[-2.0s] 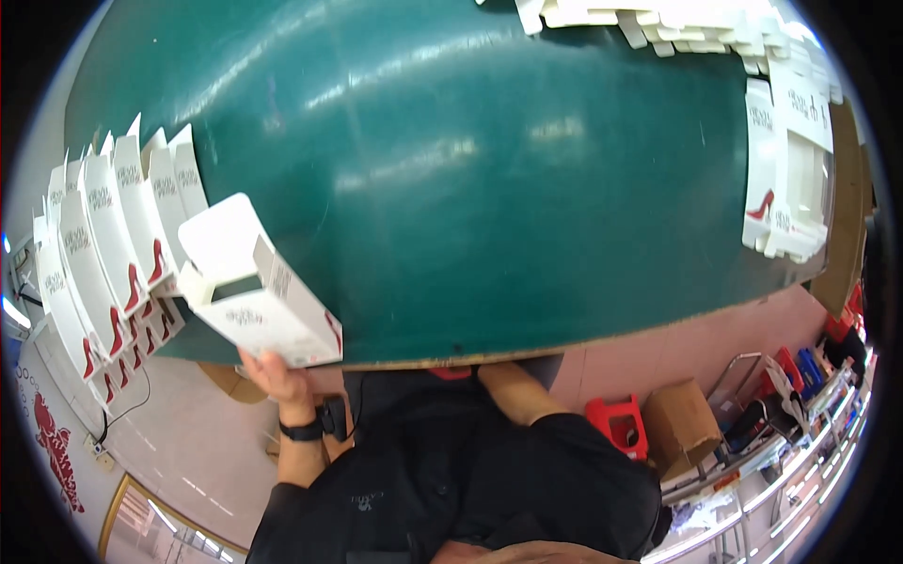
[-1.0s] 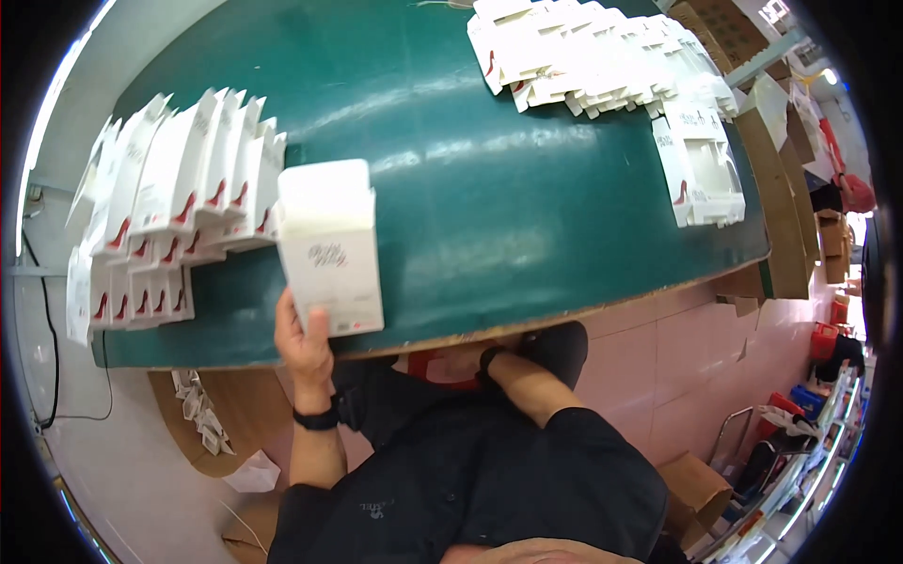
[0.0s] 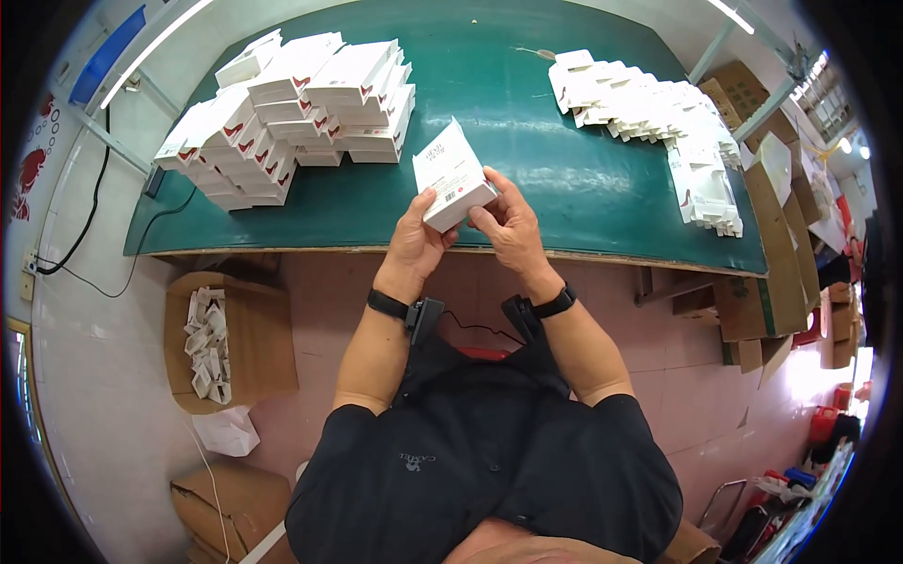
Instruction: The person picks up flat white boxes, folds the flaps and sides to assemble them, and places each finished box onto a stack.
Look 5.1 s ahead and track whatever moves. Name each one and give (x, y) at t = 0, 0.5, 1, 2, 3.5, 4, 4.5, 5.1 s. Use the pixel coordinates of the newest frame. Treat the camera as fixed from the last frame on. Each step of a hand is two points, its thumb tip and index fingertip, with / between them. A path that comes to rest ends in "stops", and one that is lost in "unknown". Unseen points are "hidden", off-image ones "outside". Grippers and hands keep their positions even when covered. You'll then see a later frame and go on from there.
white printed carton: (453, 178) (467, 176) (469, 179) (465, 179) (484, 182) (507, 179) (697, 184) (659, 188)
left hand: (426, 190)/(444, 188) (450, 192)/(467, 191) (450, 190)/(466, 194) (455, 196)/(465, 191) (468, 201)/(468, 193) (455, 205)/(457, 198) (460, 215)/(460, 208) (482, 314)/(481, 299)
right hand: (473, 211)/(485, 172) (489, 203)/(502, 168) (493, 208)/(507, 171) (491, 197)/(486, 183) (513, 225)/(506, 220) (545, 218)/(537, 216) (692, 205)/(699, 191) (675, 205)/(682, 186)

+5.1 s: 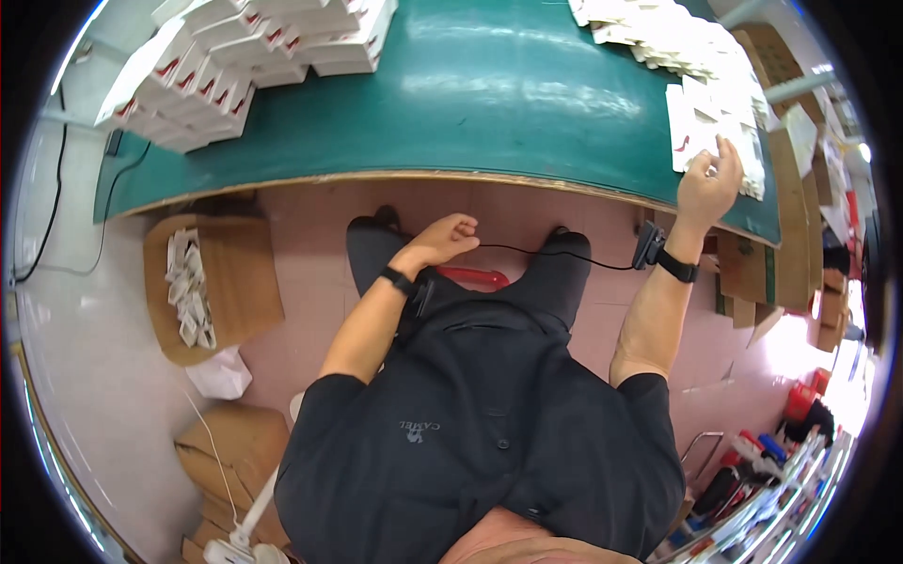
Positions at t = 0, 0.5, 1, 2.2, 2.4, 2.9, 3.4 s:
left hand: (475, 242)/(474, 224) (449, 240)/(443, 237) (368, 235)/(347, 248) (414, 300)/(398, 296) (415, 301)/(400, 297) stops
right hand: (709, 154)/(719, 135) (736, 97)/(738, 67) (626, 176)/(629, 162) stops

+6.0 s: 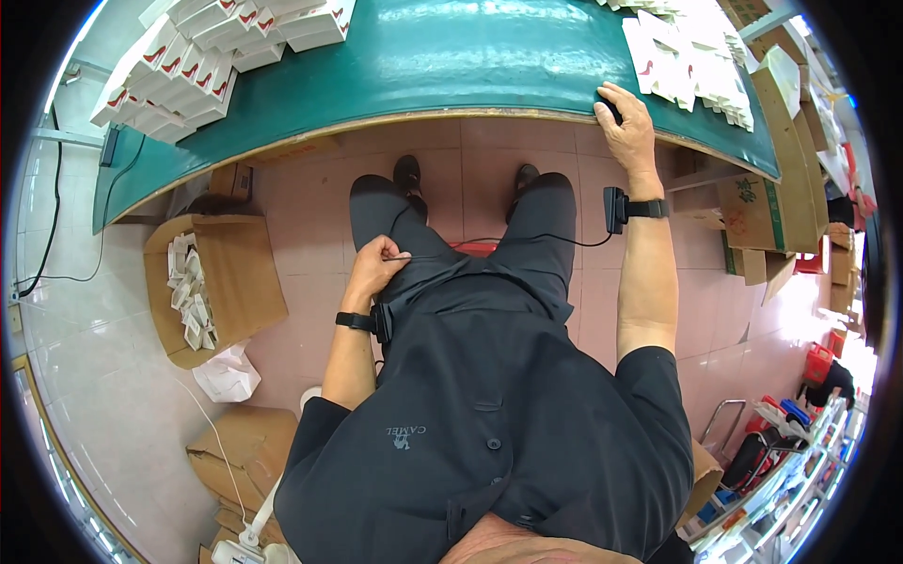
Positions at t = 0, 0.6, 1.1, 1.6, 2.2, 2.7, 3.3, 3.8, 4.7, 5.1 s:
left hand: (409, 258)/(395, 258) (405, 260)/(391, 262) (408, 254)/(394, 255) (411, 256)/(398, 255) (409, 255)/(396, 253) (406, 261)/(396, 253) (416, 249)/(406, 242) (402, 196)/(393, 185) (390, 126)/(385, 119) (322, 28)/(302, 5)

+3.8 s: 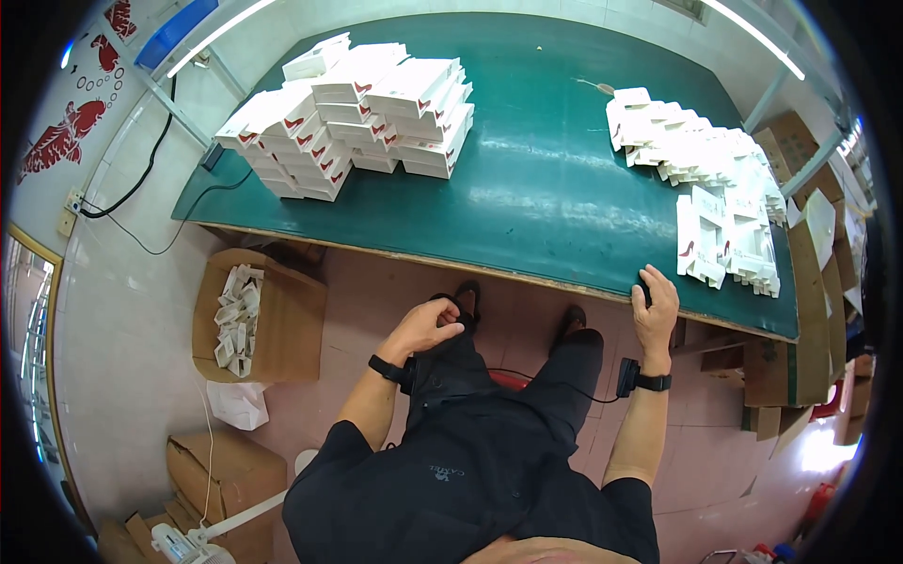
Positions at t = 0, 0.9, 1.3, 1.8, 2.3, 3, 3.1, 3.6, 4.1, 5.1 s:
white printed carton: (413, 85) (413, 85) (413, 85) (415, 84) (526, 208) (519, 212) (520, 213) (514, 210) stops
left hand: (460, 329)/(455, 316) (467, 273)/(464, 265) (436, 173)/(425, 146) (412, 125)/(414, 94) (524, 275)/(530, 248) (490, 209)/(515, 209) (492, 210)/(516, 210) (486, 211)/(509, 208) stops

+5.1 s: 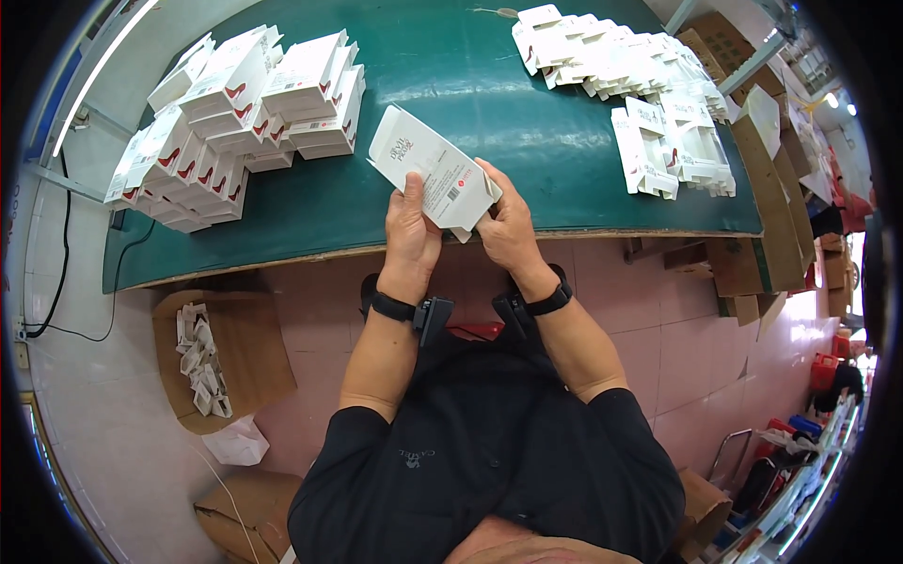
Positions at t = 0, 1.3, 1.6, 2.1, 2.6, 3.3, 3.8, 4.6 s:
white printed carton: (645, 148) (645, 148) (645, 148) (645, 148) (642, 149) (660, 141) (676, 142) hidden
white printed carton: (432, 171) (461, 172) (620, 112) (532, 173) (533, 166) (534, 168) (540, 167) (644, 142)
left hand: (408, 175)/(426, 164) (418, 180)/(420, 171) (424, 187)/(426, 176) (515, 186)/(508, 172) (504, 188)/(496, 173) (505, 191)/(497, 175) stops
right hand: (466, 204)/(475, 166) (499, 203)/(493, 192) (634, 164)/(633, 154) (550, 227)/(548, 203) (643, 181)/(677, 176) (672, 169)/(688, 159) (696, 166)/(709, 161) (653, 162)/(665, 145)

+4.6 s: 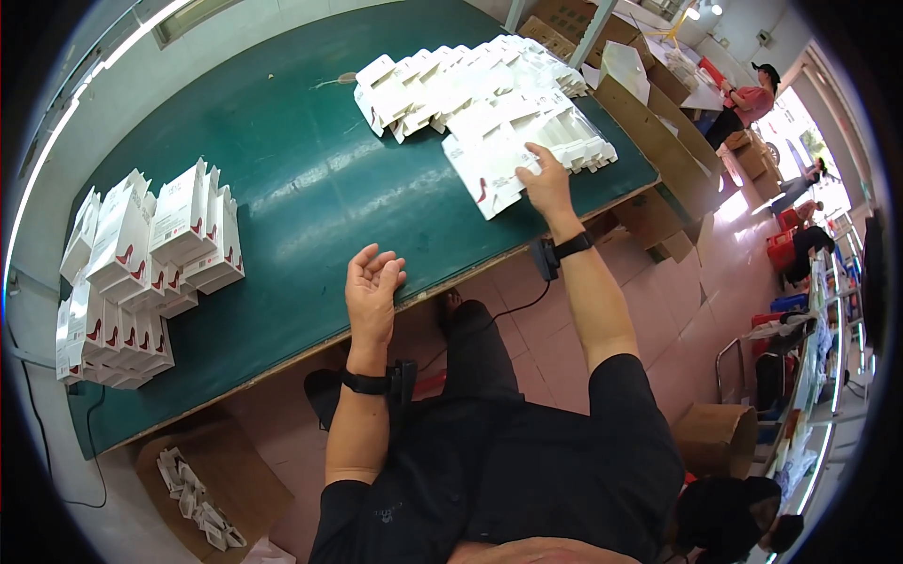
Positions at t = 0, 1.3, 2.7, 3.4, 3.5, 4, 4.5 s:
white printed carton: (119, 230) (119, 230) (130, 232) (334, 238) (326, 238) (329, 242) (323, 237)
left hand: (389, 261)/(378, 247) (371, 266)/(360, 249) (154, 248)/(111, 257) (323, 270)/(315, 249) (314, 262)/(325, 245) (305, 260)/(324, 246) (302, 265)/(321, 244)
right hand: (519, 169)/(526, 147) (485, 210)/(484, 201) (466, 220)/(464, 215) (366, 249)/(358, 228) (363, 251)/(355, 228) (354, 272)/(351, 242) (353, 269)/(348, 260)

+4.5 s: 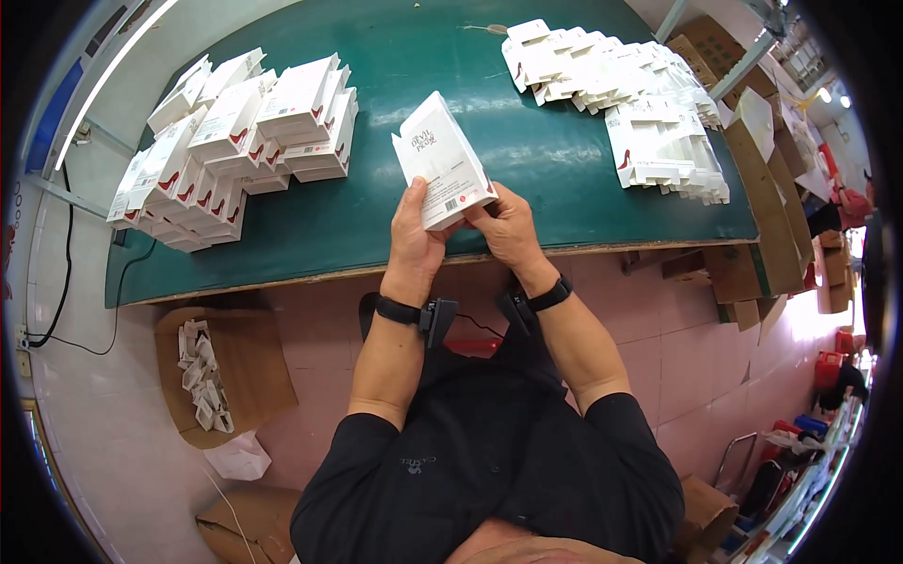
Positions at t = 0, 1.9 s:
right hand: (465, 204)/(462, 193) (447, 218)/(456, 178)

